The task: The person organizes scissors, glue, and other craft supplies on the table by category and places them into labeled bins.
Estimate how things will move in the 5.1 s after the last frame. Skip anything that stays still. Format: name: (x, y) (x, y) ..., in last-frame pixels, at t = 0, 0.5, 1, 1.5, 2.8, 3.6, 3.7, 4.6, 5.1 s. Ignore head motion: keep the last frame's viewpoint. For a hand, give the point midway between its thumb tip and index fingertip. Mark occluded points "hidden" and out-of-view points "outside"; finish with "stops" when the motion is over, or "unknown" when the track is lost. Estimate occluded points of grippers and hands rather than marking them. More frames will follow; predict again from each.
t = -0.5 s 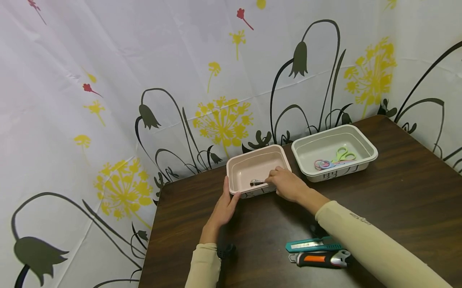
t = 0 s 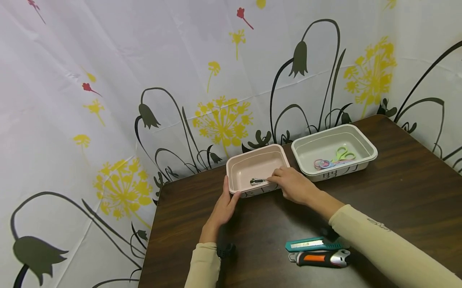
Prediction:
teal utility knife: (313, 244) (313, 244) (313, 244) (312, 244) (310, 240) (283, 196) (280, 191) (270, 177) (267, 180)
right hand: (264, 181) (274, 201) (296, 231) (306, 238) (304, 236) (280, 193) (277, 188) (266, 175) (262, 179)

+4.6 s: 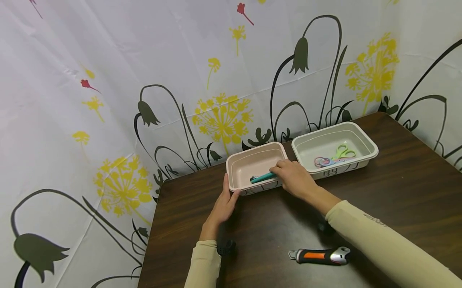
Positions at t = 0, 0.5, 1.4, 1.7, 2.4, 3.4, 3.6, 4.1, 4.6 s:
right hand: (266, 173) (262, 177) (263, 180) (266, 182) (296, 231) (312, 258) stops

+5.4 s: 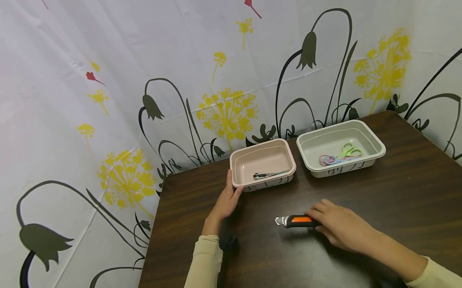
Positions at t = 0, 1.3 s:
black and orange utility knife: (306, 221) (274, 175)
right hand: (300, 220) (268, 174)

